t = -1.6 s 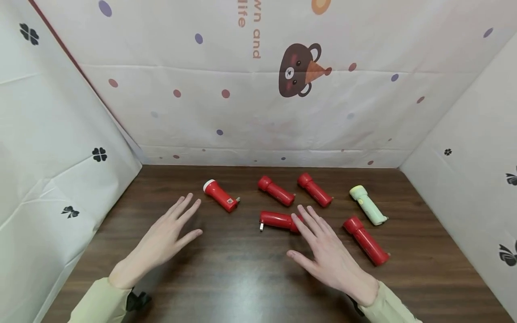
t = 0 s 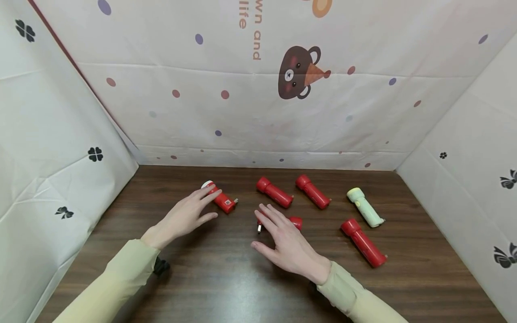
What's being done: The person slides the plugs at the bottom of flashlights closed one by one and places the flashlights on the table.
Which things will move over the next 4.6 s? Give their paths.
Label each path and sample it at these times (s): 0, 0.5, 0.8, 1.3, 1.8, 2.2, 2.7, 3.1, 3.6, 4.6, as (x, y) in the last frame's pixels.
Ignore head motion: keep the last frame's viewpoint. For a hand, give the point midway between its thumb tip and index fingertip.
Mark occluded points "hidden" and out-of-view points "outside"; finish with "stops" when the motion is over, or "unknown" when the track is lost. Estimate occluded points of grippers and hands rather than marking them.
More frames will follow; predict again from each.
left hand: (218, 205) (223, 203) (226, 203) (226, 203) (226, 204) (224, 206) (223, 205) (223, 207) (223, 208) (229, 212)
right hand: (255, 230) (249, 223) (246, 220) (242, 215) (241, 214) (240, 212) (239, 206) stops

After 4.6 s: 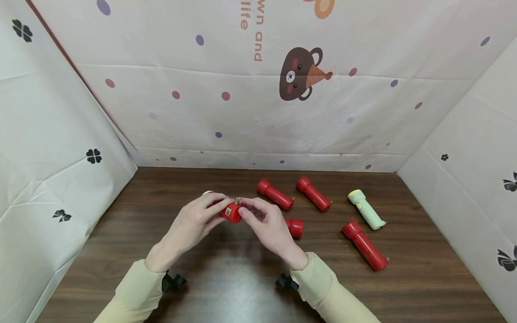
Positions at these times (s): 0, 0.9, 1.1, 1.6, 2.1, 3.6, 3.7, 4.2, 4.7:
left hand: (229, 214) (229, 218) (230, 221) (232, 224) stops
right hand: (239, 208) (238, 215) (238, 218) (239, 221) stops

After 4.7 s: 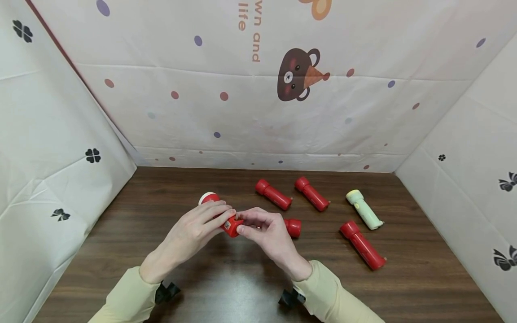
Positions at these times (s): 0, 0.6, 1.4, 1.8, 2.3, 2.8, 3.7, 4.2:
red flashlight with white rim: (221, 214) (221, 214) (221, 215) (220, 215) (220, 215) (220, 217) (221, 225) (219, 234)
left hand: (230, 225) (231, 224) (230, 225) (229, 226) (230, 226) (229, 227) (229, 235) (226, 247)
right hand: (237, 224) (236, 226) (235, 226) (234, 227) (234, 227) (234, 229) (233, 238) (230, 249)

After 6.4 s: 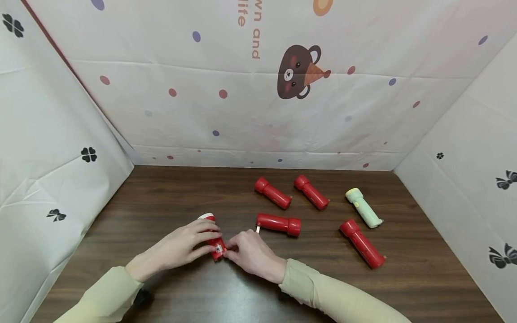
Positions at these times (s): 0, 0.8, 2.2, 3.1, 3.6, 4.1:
red flashlight with white rim: (212, 237) (209, 236) (202, 228) stops
left hand: (218, 245) (201, 221) (198, 211) (200, 209) (210, 210) (219, 211)
right hand: (223, 256) (217, 255) (207, 251) (205, 244) (219, 241) (235, 245)

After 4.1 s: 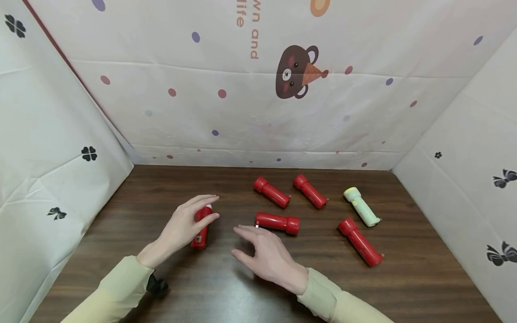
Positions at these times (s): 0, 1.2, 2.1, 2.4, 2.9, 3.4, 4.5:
all-red flashlight: (277, 223) (277, 223) (277, 223) (277, 223) (279, 221) (275, 211) (266, 197)
left hand: (218, 209) (256, 216) (279, 221) (281, 222) (282, 225) (278, 213) (267, 195)
right hand: (234, 243) (265, 255) (281, 245) (286, 242) (284, 239) (283, 229) (267, 221)

